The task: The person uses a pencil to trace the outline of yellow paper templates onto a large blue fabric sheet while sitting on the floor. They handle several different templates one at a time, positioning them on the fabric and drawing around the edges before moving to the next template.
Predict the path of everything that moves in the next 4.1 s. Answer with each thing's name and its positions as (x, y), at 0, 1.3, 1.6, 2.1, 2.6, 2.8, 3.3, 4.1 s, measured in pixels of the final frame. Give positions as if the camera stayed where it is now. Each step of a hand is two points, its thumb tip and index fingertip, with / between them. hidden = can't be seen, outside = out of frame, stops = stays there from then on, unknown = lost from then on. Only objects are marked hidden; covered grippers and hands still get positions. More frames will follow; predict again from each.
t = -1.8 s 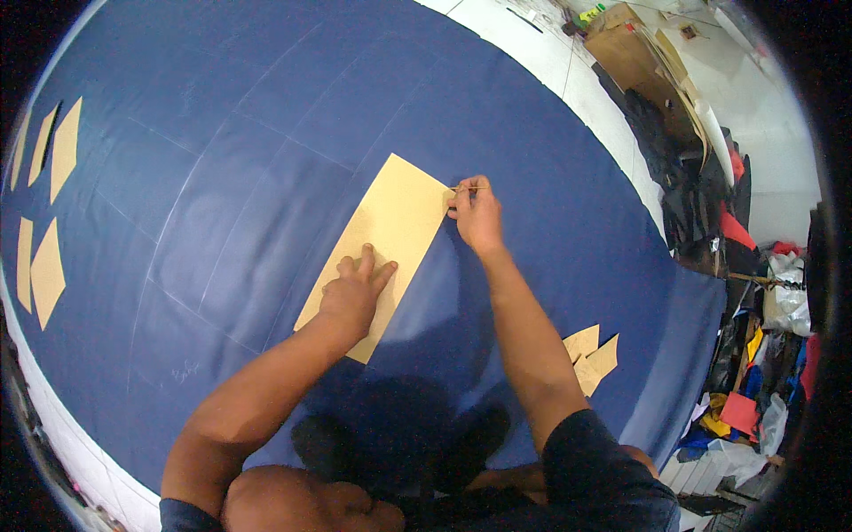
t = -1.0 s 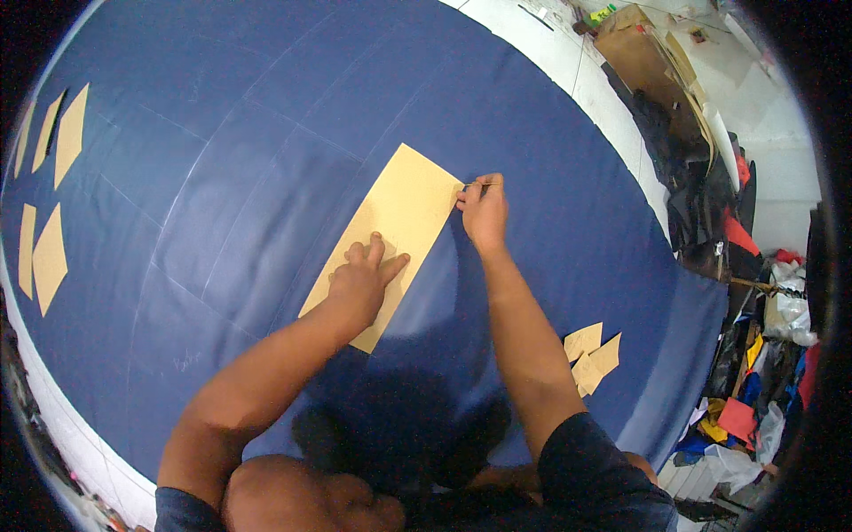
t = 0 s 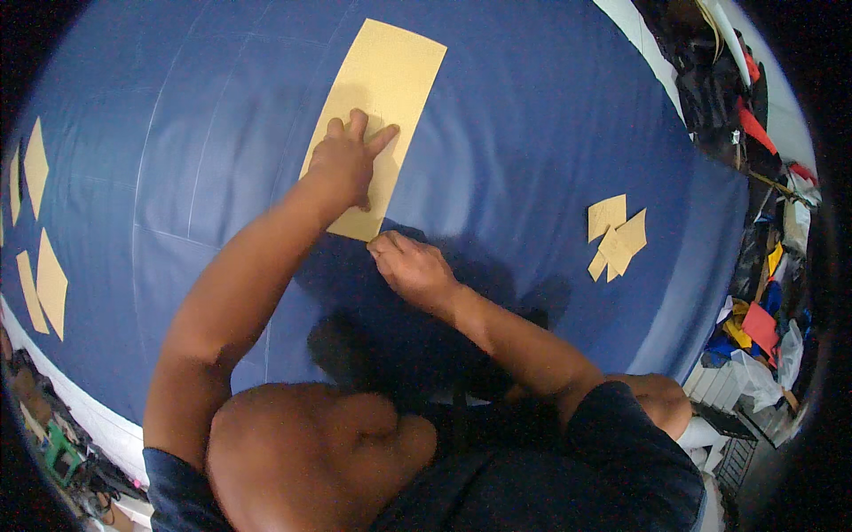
long yellow paper template: (374, 122) (370, 125) (407, 147) (451, 155) (448, 157) stops
thin yellow pencil: (378, 243) hidden (432, 195) (485, 203) (483, 206) (481, 205) (483, 199) (480, 198)
left hand: (359, 210)/(397, 125) (358, 209)/(385, 129) (386, 219)/(404, 152) (382, 211)/(398, 167) (382, 223)/(401, 172) stops
right hand: (378, 256)/(377, 245) (441, 108)/(442, 96) (407, 210)/(417, 183) (468, 212)/(473, 194) (464, 215)/(469, 197) stops

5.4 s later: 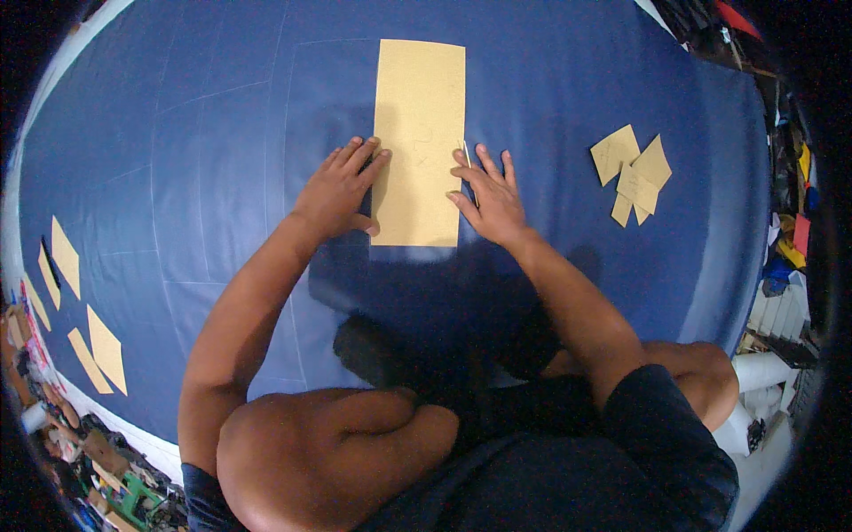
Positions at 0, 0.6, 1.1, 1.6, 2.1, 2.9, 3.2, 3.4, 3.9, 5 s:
long yellow paper template: (418, 141) (420, 140) (420, 140) (420, 140) (420, 140) (420, 140) (420, 140) (420, 140) (420, 140) (381, 142)
thin yellow pencil: (471, 172) (455, 46) (408, 32) (483, 46) (490, 47) (484, 155) (478, 206) (477, 225) (469, 229) hidden
left hand: (368, 228)/(386, 151) (372, 230)/(390, 151) (379, 231)/(404, 151) unknown
right hand: (452, 195)/(456, 172) (450, 50)/(448, 48) (398, 33)/(400, 35) (469, 43)/(469, 46) (478, 45)/(477, 47) (461, 237)/(458, 226) (471, 220)/(468, 215) (470, 236)/(466, 228) (465, 241)/(462, 234) (509, 114)/(503, 102)

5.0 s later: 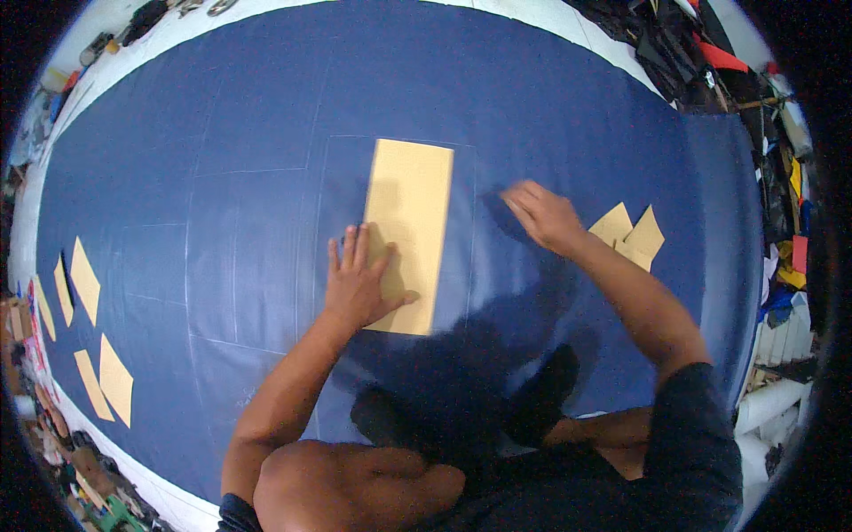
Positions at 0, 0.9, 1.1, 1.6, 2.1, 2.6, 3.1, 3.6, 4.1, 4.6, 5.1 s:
long yellow paper template: (406, 235) (160, 285) stops
thin yellow pencil: hidden (619, 283) (630, 281) (623, 277) (617, 278) (623, 279) (634, 201) (619, 240) (656, 184) (645, 158) (666, 139)
wide yellow paper template: (650, 234) (650, 234) (662, 237) (662, 228) (662, 228) (664, 230) (643, 147) (646, 141) (646, 141) (621, 138) (607, 139)
rectangular yellow paper template: (611, 223) (611, 223) (611, 223) (611, 223) (611, 223) (611, 223) (611, 223) (607, 233) (603, 203) stops
small yellow template with writing: hidden (634, 263) (643, 262) (647, 255) (647, 255) (642, 258) (635, 178) (633, 175) (627, 179) (615, 186) (609, 182)
narrow yellow paper strip template: hidden (614, 282) (622, 281) (627, 275) (627, 275) (617, 281) (624, 210) stops
left hand: (404, 299)/(389, 244) (221, 310)/(215, 294) (235, 336)/(230, 317) (285, 410)/(268, 405) (360, 378)/(337, 359) (405, 275)/(397, 248) (454, 219)/(453, 200) (388, 233)/(376, 218) (401, 225)/(386, 209) (416, 224)/(397, 209) (391, 235)/(371, 224)
right hand: (517, 209)/(512, 197) (600, 289)/(612, 270) (611, 280)/(620, 264) (610, 280)/(616, 265) (606, 280)/(611, 265) (609, 282)/(616, 268) (628, 208)/(628, 192) (602, 244)/(615, 236) (627, 170)/(645, 178) (619, 160)/(632, 159) (624, 153)/(625, 153)

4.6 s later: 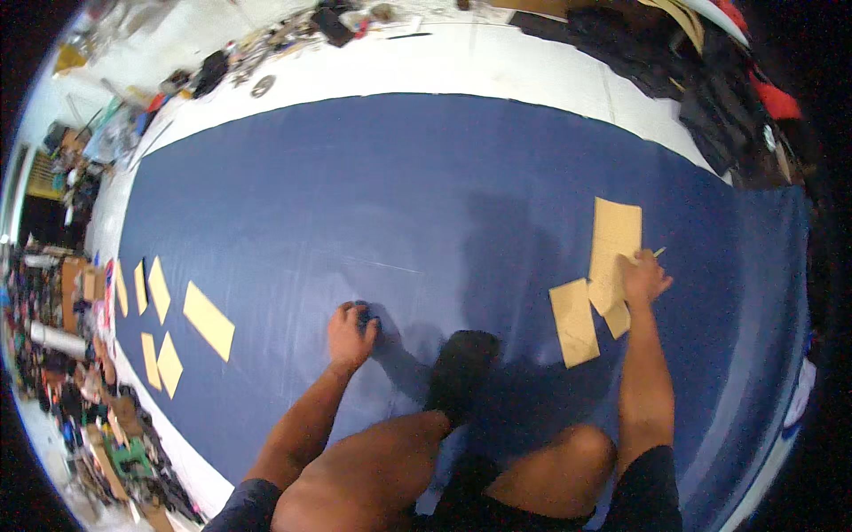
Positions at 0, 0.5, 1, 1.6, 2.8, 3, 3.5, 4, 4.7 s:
thin yellow pencil: (654, 255) (674, 235) (699, 208) hidden (394, 275) (409, 248) (444, 158) (364, 219) (360, 207)
wide yellow paper template: (616, 237) (615, 230) (660, 160) (424, 291) (351, 242) (368, 233) (414, 167) (329, 228) (336, 233)
rectangular yellow paper template: (574, 323) (574, 323) (574, 323) (562, 313) (546, 221) (546, 221) hidden hidden hidden
small yellow template with writing: (612, 289) (619, 276) (605, 264) (605, 264) (605, 264) (605, 264) hidden hidden hidden
left hand: (372, 324)/(360, 310) (354, 329)/(342, 318) (363, 291)/(364, 290) (394, 305)/(394, 289) (376, 303)/(347, 293) (380, 305)/(352, 295) (380, 300)/(354, 289) (382, 305)/(357, 293) (375, 292)/(351, 280)
right hand: (619, 259)/(638, 255) (638, 244)/(643, 242) (670, 200)/(671, 193) (549, 330)/(553, 303) (409, 303)/(395, 278) (415, 282)/(409, 261) (441, 185)/(434, 163) (367, 236)/(365, 223) (365, 226)/(342, 217)

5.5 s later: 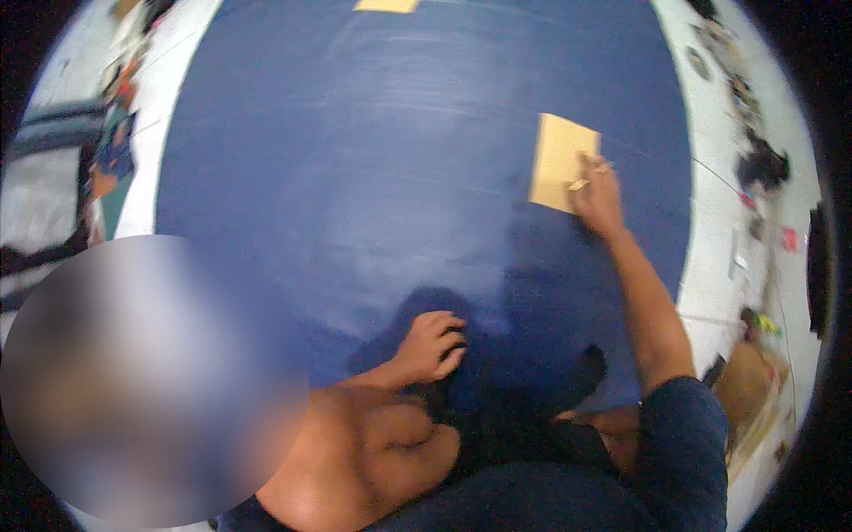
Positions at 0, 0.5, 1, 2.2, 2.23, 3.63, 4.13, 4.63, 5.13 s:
thin yellow pencil: (588, 177) (576, 179) (570, 178) (558, 270) (561, 266) (547, 166) (549, 238) (544, 233) (544, 232)
wide yellow paper template: (564, 164) (554, 165) (547, 166) (530, 257) (532, 252) (565, 154) (564, 216) (560, 210) (559, 209)
right hand: (571, 185)/(580, 153) (557, 185)/(570, 157) (552, 185)/(565, 157) (540, 286)/(553, 268) (542, 284)/(555, 264) (529, 166)/(545, 145) (530, 239)/(545, 213) (525, 230)/(543, 203) (523, 229)/(542, 204)

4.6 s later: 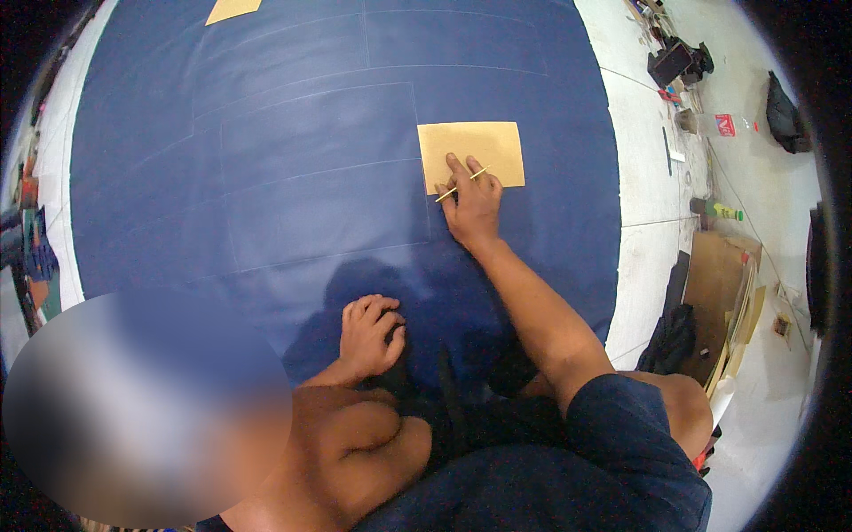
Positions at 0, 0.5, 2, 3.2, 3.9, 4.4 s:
thin yellow pencil: (461, 185) (460, 184) (467, 141) (464, 144) (459, 168) (481, 145)
wide yellow paper template: (471, 157) (470, 156) (456, 111) stops
left hand: (399, 331)/(398, 322) (399, 331)/(399, 320) (400, 328)/(400, 320) (423, 144)/(421, 111) stops
right hand: (439, 187)/(451, 155) (437, 188)/(450, 155) (453, 152)/(449, 123) (456, 155)/(443, 127) (443, 164)/(437, 165) (464, 148)/(460, 135)

